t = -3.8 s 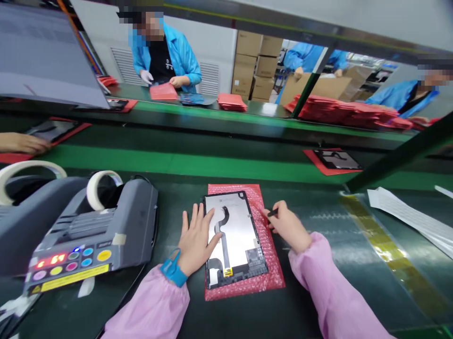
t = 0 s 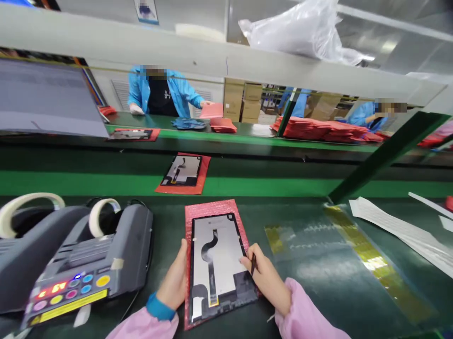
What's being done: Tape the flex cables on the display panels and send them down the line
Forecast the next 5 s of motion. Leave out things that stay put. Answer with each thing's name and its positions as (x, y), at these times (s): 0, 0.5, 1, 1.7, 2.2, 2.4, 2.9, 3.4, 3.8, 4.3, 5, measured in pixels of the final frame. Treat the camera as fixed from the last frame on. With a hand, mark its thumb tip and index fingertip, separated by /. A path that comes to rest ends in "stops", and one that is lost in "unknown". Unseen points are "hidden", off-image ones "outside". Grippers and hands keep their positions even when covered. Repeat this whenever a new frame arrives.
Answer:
display panel on red bubble wrap: (219, 264) (224, 250) (219, 244) (222, 247) (221, 247) (220, 246) (221, 247) (219, 244) (222, 248) (211, 237) (211, 237)
black tweezers: (253, 263) (301, 238) (299, 235) (246, 283) (245, 284) (246, 285) (248, 287) (234, 289) (240, 293) (216, 289) (249, 245)
white tape strip: (83, 315) (83, 315) (83, 315) (83, 315) (83, 315) (83, 315) (83, 315) (83, 315) (83, 309) (185, 293) (197, 289)
small yellow tape piece: hidden hidden hidden (217, 283) (217, 284) (217, 285) (220, 287) (218, 287) (221, 294) (216, 284) (208, 269)
left hand: (202, 243)/(210, 241) (213, 281)/(214, 250) (220, 292)/(221, 260) (207, 309)/(217, 274) (208, 307)/(217, 277) (207, 307)/(217, 275) (209, 312)/(222, 290) (200, 308)/(211, 285) (83, 302)/(77, 308) (175, 292)/(181, 304) (193, 300)/(199, 309)
right hand: (244, 256)/(253, 262) (287, 232)/(291, 237) (284, 228)/(291, 239) (229, 276)/(236, 292) (227, 278)/(235, 293) (227, 278)/(234, 293) (227, 279)/(235, 294) (229, 302)/(224, 308) (231, 304)/(226, 311) (207, 291)/(207, 289) (243, 248)/(237, 255)

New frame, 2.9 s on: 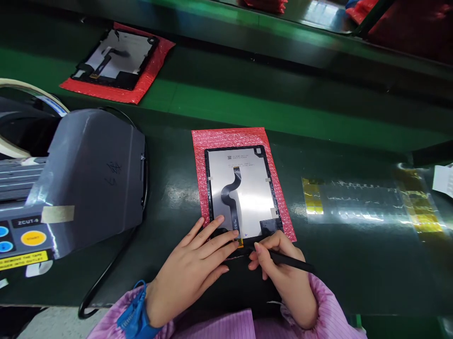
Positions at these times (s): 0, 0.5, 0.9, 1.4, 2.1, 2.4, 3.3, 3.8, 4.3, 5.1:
black tweezers: (283, 259) (260, 254) (265, 254) (257, 297) (314, 228) (292, 245) (245, 185) (243, 182) (281, 184) (282, 166)
white tape strip: (38, 269) (38, 269) (46, 272) (198, 276) (223, 292) (244, 252) (218, 204) (214, 203) (216, 190) (216, 190)
left hand: (226, 266)/(242, 246) (218, 270)/(232, 249) (4, 305)/(23, 285) (184, 288)/(196, 297) (217, 302)/(226, 310) (230, 263)/(239, 246) (209, 224)/(227, 210) (212, 225)/(225, 211) (228, 235)/(223, 205) (203, 189)/(199, 164)
right hand: (254, 245)/(261, 257) (256, 271)/(247, 269) (254, 265)/(246, 266) (241, 299)/(239, 290) (301, 232)/(284, 236) (259, 251)/(280, 255) (221, 191)/(239, 192) (220, 188)/(236, 186) (264, 182)/(279, 185) (264, 160)/(278, 162)

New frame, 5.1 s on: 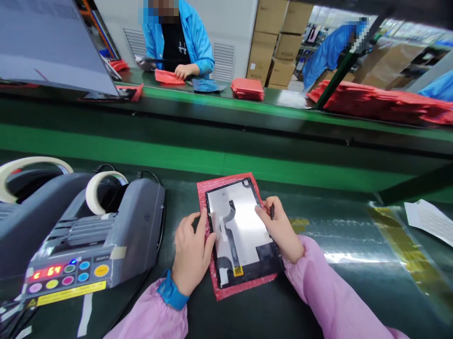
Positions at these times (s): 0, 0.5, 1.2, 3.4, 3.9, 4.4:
display panel on red bubble wrap: (241, 233) (255, 157) (200, 155) stops
black tweezers: (272, 211) (278, 153) (381, 263) hidden hidden (360, 271)
gray tape dispenser: (99, 237) (99, 237) (99, 237) (99, 237) (112, 224) (119, 216)
left hand: (210, 232)/(208, 210) (213, 240)/(213, 224) (275, 271)/(295, 264) unknown
right hand: (258, 206)/(269, 207) (268, 152)/(281, 150) (362, 260)/(361, 258) unknown

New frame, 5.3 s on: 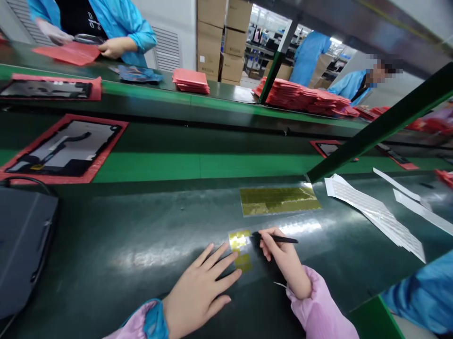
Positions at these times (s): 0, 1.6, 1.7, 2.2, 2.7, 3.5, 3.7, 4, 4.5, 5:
black tweezers: (277, 238) (280, 237) (284, 240) (284, 241) (284, 242) (247, 228) (253, 234) stops
black power cord: outside outside outside outside outside outside outside outside outside (98, 267)
white tape strip: outside outside outside outside outside (146, 222) outside outside outside (142, 326)
small yellow tape piece: hidden (250, 235) (255, 239) (259, 239) (263, 239) (222, 232) (229, 238) stops
left hand: (224, 294)/(243, 276) (228, 296)/(247, 275) (232, 302)/(248, 278) outside outside (151, 256)/(154, 231) outside/(66, 328) outside outside (99, 330)/(130, 322)
right hand: (263, 232)/(260, 235) (265, 230)/(272, 239) (272, 236)/(279, 245) (247, 221)/(247, 214) (277, 239)/(282, 245) (242, 219)/(243, 229) (242, 230)/(249, 239) stops

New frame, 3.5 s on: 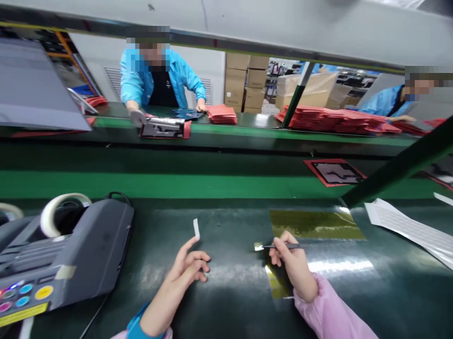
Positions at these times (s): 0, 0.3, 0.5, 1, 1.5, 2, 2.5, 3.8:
black tweezers: (283, 246) (289, 253) (287, 253) (288, 253) (287, 252) (298, 247) (293, 248) (296, 252)
black power cord: (98, 313) (98, 313) outside (130, 301) (172, 256) (162, 207) (34, 272) outside
white tape strip: (196, 229) (167, 320) outside outside (195, 319) (198, 225) outside outside
small yellow tape piece: (258, 247) (264, 254) (264, 254) (262, 253) (262, 253) (273, 242) (269, 245) (267, 250)
left hand: (203, 258)/(201, 238) (154, 323)/(151, 300) outside outside (167, 311)/(187, 311) (199, 241)/(200, 224) outside outside
right hand: (278, 236)/(278, 246) (278, 247)/(284, 258) (278, 249)/(285, 259) (277, 247)/(281, 259) (277, 246)/(281, 257) (288, 240)/(290, 249) (283, 243)/(287, 251) (281, 246)/(284, 255)

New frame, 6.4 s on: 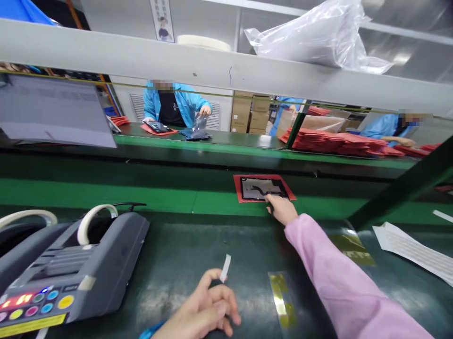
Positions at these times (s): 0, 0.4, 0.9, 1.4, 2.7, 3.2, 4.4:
display panel on red bubble wrap: (263, 188) (253, 189) (228, 244) (234, 308) (227, 285) stops
black tweezers: (261, 208) (249, 189) (260, 229) (285, 303) outside outside (281, 336)
white tape strip: (226, 267) (198, 220) (184, 221) (183, 237) outside outside outside
left hand: (229, 299)/(225, 275) (219, 230)/(202, 227) (206, 227)/(188, 224) (194, 236)/(191, 231) outside outside outside
right hand: (270, 207)/(271, 198) (236, 206)/(236, 198) (248, 234)/(262, 230) (264, 295)/(278, 300) outside outside outside

